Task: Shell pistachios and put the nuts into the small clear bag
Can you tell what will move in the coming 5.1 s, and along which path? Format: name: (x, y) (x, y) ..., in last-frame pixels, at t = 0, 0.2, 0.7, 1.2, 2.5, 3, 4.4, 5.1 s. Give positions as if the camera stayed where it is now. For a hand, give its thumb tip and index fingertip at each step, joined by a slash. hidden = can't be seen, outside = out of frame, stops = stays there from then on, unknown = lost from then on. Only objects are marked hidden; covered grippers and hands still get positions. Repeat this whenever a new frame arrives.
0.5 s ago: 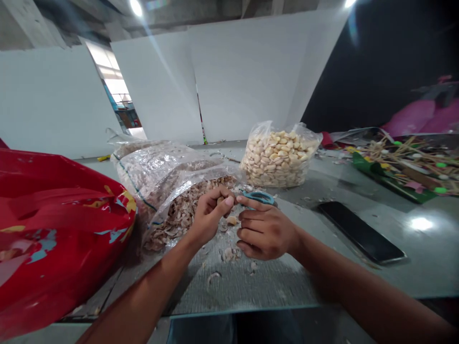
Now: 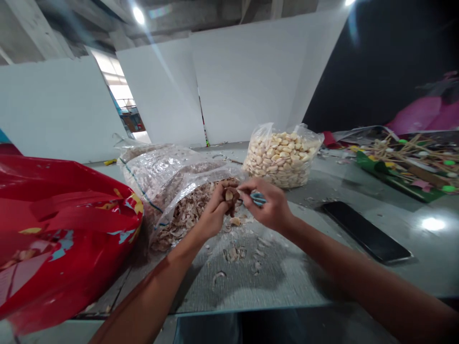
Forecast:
left hand: (234, 199)/(237, 188) (236, 196)/(236, 182) (233, 198)/(229, 195) (234, 201)/(232, 198) (232, 199)/(229, 196) (234, 202)/(231, 201) (234, 198)/(233, 192) (236, 196)/(235, 191)
right hand: (244, 198)/(239, 197) (240, 186)/(234, 182) (237, 195)/(234, 194) (237, 194)/(232, 194) (236, 196)/(231, 196) (237, 201)/(234, 199) (240, 194)/(234, 193) (242, 195)/(238, 193)

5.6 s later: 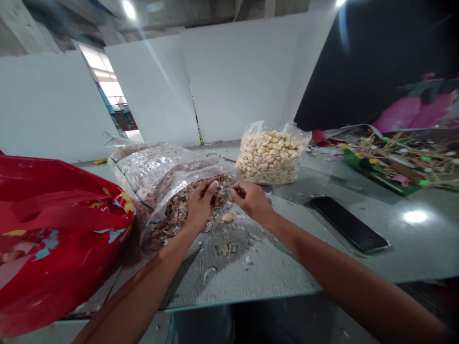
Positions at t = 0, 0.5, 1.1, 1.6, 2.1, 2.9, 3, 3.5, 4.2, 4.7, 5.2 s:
small pale nut (garlic-clove-like): (214, 185) (221, 190) (223, 190) (223, 191) (226, 192) (222, 189) (221, 192) stops
left hand: (216, 183)/(217, 180) (227, 193)/(224, 186) (228, 195)/(226, 188) (226, 194)/(224, 189) (226, 196)/(226, 193) (222, 191)/(223, 187) (223, 192)/(223, 187) (224, 195)/(224, 188) (224, 196)/(222, 186) (224, 196)/(222, 193) (222, 197)/(225, 194)

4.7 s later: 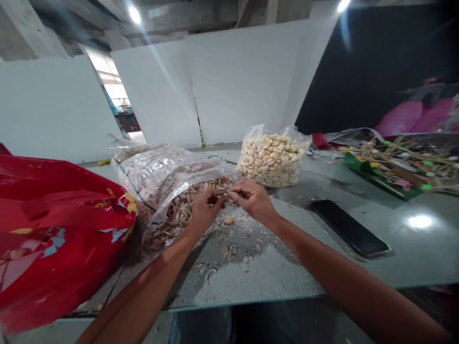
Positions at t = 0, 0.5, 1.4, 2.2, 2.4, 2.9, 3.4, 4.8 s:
left hand: (226, 198)/(224, 195) (224, 199)/(227, 196) (224, 195)/(223, 193) (223, 192)/(224, 186) (220, 190)/(219, 186) (225, 194)/(223, 191) stops

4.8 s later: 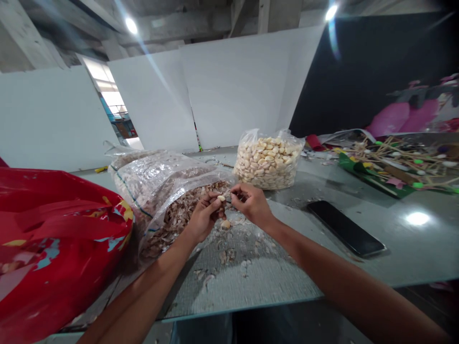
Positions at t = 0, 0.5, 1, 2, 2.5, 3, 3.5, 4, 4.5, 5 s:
small pale nut (garlic-clove-like): (222, 199) (224, 198) (224, 196) (227, 194) (224, 198) (222, 197) (224, 199) (225, 197) (266, 118) hidden
left hand: (222, 201)/(220, 198) (223, 201)/(222, 196) (222, 198)/(222, 193) (218, 197)/(219, 194) (221, 199)/(219, 199) (216, 196)/(216, 199) (213, 195)/(216, 198) (218, 200)/(221, 199) (215, 208)/(222, 214) (202, 205)/(209, 205)
right hand: (232, 196)/(230, 196) (235, 192)/(233, 192) (226, 197)/(223, 193) (233, 199)/(228, 194) (228, 204)/(224, 200) (223, 198)/(222, 195) (227, 199)/(223, 196) (226, 197)/(225, 196) (269, 120)/(269, 118) (246, 139)/(247, 152)

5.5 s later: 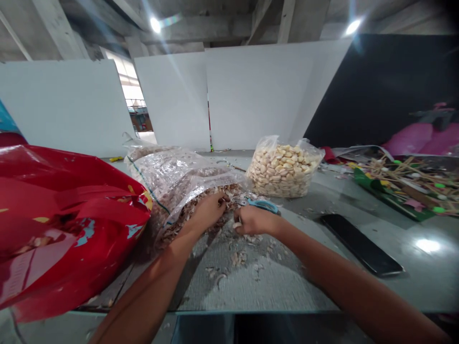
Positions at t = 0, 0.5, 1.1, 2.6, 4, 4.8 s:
small pale nut (garlic-clove-like): (237, 225) (235, 201) (235, 201) (236, 196) (236, 200) (240, 199)
left hand: (223, 204)/(230, 201) (236, 205)/(237, 196) (235, 205)/(234, 200) (239, 202)/(237, 191) (237, 205)/(237, 198) (240, 204)/(238, 196)
right hand: (238, 229)/(239, 225) (240, 201)/(234, 203) (240, 204)/(236, 202) (243, 198)/(240, 196) (241, 205)/(236, 205) (244, 200)/(241, 200)

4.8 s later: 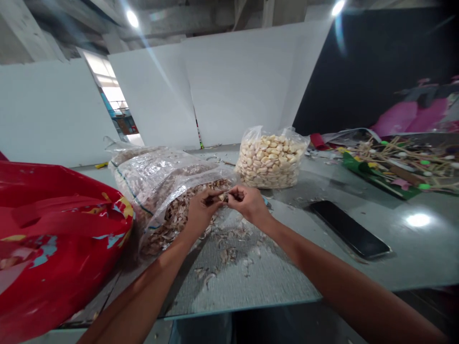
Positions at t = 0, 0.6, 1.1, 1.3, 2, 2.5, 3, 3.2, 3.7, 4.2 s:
small pale nut (garlic-clove-like): (224, 197) (214, 191) (222, 203) (222, 205) (216, 195) (217, 193) (223, 197) (223, 196) (225, 194) (222, 198)
left hand: (225, 202)/(223, 193) (216, 192)/(212, 183) (230, 211)/(226, 205) (230, 213)/(225, 207) (218, 198)/(215, 192) (220, 199)/(216, 188) (226, 202)/(223, 193) (226, 202)/(222, 192) (226, 203)/(225, 192) (222, 203)/(225, 193)
right hand: (229, 197)/(226, 197) (236, 189)/(237, 192) (225, 206)/(226, 203) (224, 207)/(226, 204) (231, 196)/(231, 197) (229, 195)/(225, 192) (232, 198)/(226, 197) (232, 197)/(228, 195) (233, 194)/(227, 191) (229, 198)/(223, 197)

